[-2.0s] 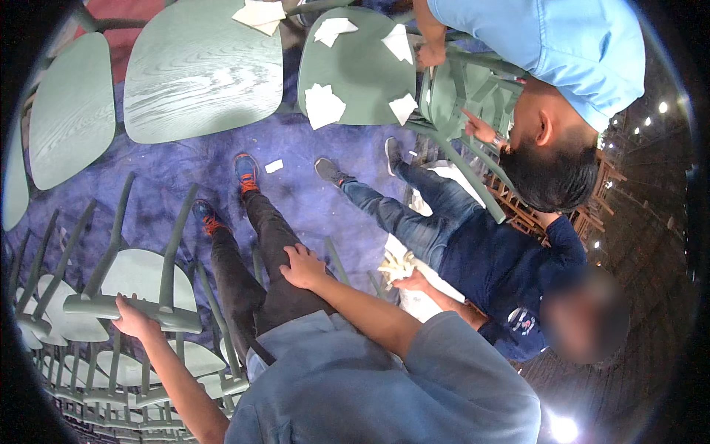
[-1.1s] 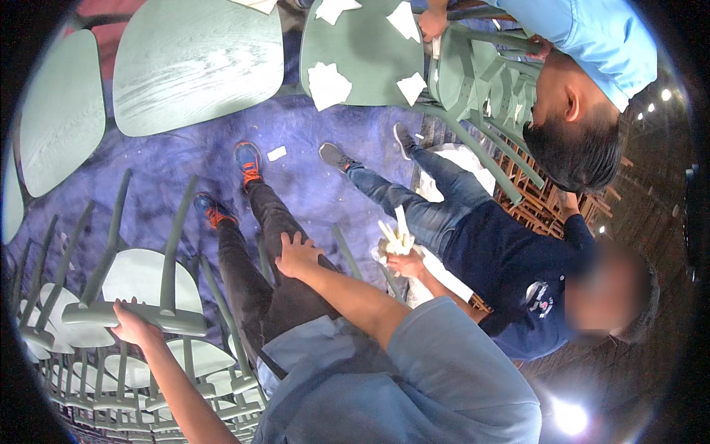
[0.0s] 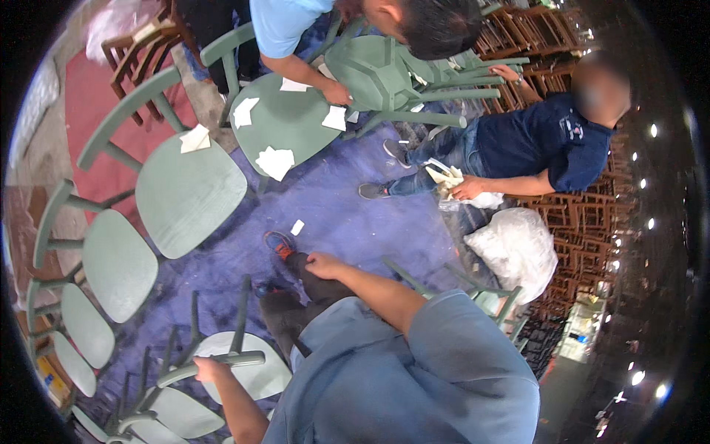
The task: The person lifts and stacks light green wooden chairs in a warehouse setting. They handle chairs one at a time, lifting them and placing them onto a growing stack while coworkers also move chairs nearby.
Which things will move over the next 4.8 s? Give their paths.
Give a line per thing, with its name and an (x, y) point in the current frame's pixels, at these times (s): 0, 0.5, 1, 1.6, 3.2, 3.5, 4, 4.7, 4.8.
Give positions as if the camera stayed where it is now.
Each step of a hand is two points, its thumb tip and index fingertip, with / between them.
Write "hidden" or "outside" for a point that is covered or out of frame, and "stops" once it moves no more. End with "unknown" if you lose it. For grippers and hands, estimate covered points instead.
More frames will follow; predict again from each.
light green wooden chair: (372, 72) (372, 72) (376, 73) (378, 72) (430, 112) (433, 134) stops
left hand: (192, 354)/(198, 364) (191, 354)/(195, 363) (221, 347)/(227, 358) (277, 321)/(269, 331) (296, 275)/(294, 279) (289, 275)/(286, 280) (277, 303)/(279, 307) (336, 286)/(308, 292) (337, 286)/(309, 292)
right hand: (306, 268)/(309, 260) (323, 250)/(328, 243) (438, 98)/(444, 101) (445, 66)/(454, 68) (561, 204)/(572, 208) (450, 251)/(460, 241) (402, 247)/(401, 241) (360, 260)/(365, 241) (360, 258)/(365, 238)

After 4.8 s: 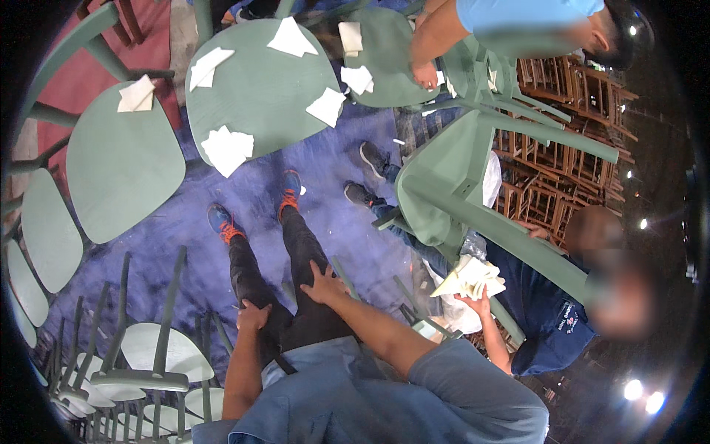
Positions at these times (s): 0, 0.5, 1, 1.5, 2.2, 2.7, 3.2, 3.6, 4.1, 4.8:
left hand: (271, 307)/(240, 301) (268, 306)/(239, 300) (269, 307)/(239, 301) (272, 309)/(245, 304) (274, 310)/(248, 307) (274, 311)/(247, 308) (269, 307)/(245, 304) (215, 312)/(213, 310) (193, 372)/(194, 367) (111, 360)/(120, 353)

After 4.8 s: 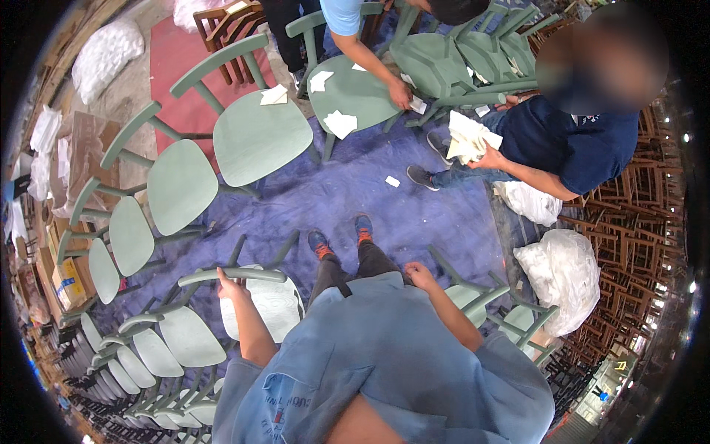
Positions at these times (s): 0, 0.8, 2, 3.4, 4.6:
left hand: (214, 268)/(224, 274) (224, 274)/(233, 276) (222, 297)/(232, 302) (226, 288)/(237, 288) (247, 339)/(261, 336)
right hand: (406, 268)/(405, 266) (363, 194)/(365, 192) (332, 81)/(333, 71) (387, 163)/(390, 147) (352, 230)/(357, 243)

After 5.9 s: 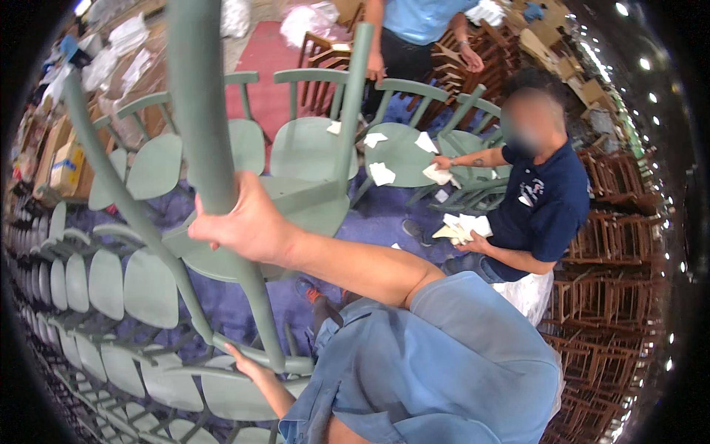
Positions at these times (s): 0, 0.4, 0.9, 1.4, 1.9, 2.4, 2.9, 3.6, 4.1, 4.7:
light green wooden chair: (272, 216) (306, 167) (339, 204) (387, 200) (401, 196) (408, 171) (410, 144) (408, 143) (402, 149) (394, 150)
left hand: (228, 345)/(236, 344) (204, 289)/(213, 284) (171, 280)/(233, 256) (295, 230)/(332, 264) (344, 218)/(371, 251) (357, 173)/(379, 205) (382, 137)/(399, 163) (382, 144)/(398, 166) (372, 172)/(393, 186) (338, 226)/(345, 233)
right hand: (199, 228)/(211, 220) (283, 238)/(291, 217) (386, 268)/(400, 266) (429, 270)/(437, 268) (441, 261)/(448, 256) (447, 220)/(453, 219) (448, 179)/(454, 178) (446, 175)/(450, 172) (441, 188)/(443, 185) (426, 200)/(429, 203)

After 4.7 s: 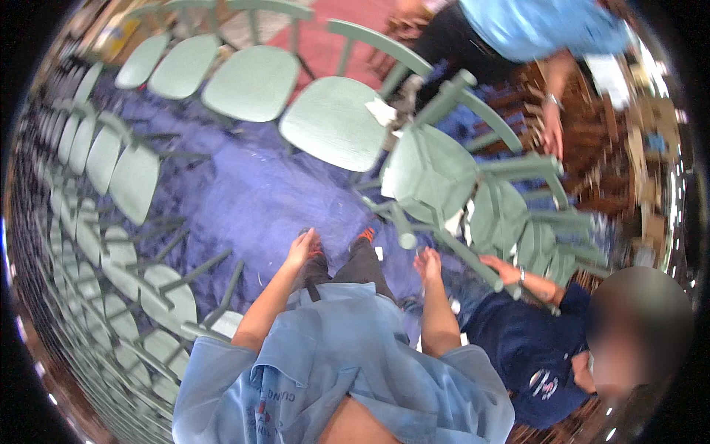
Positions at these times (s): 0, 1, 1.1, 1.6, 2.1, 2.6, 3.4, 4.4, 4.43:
left hand: (311, 229)/(319, 236) (201, 260)/(207, 265) (202, 272)/(205, 279) (144, 157)/(144, 157) (156, 139)/(154, 139) (154, 140)/(151, 141) (154, 140)/(151, 139) (125, 171)/(129, 163) (124, 171)/(128, 163)
right hand: (425, 248)/(429, 249) (279, 204)/(284, 205) (262, 195)/(267, 197) (253, 194)/(257, 197) (215, 225)/(220, 228) (206, 217)/(212, 220) (211, 210)/(217, 213) (122, 178)/(134, 160) (124, 178)/(135, 161)

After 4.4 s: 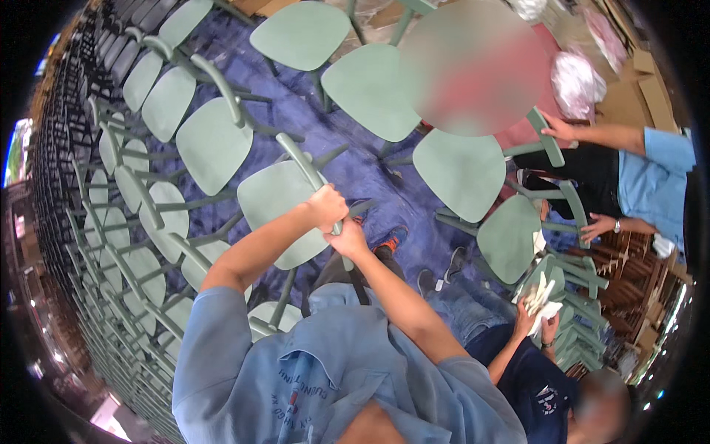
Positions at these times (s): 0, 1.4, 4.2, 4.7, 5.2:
light green wooden chair: (283, 209) (297, 238) hidden hidden outside
left hand: (323, 224)/(328, 213) (251, 244)/(250, 246) unknown
right hand: (327, 239)/(340, 216) (435, 284)/(424, 244) unknown

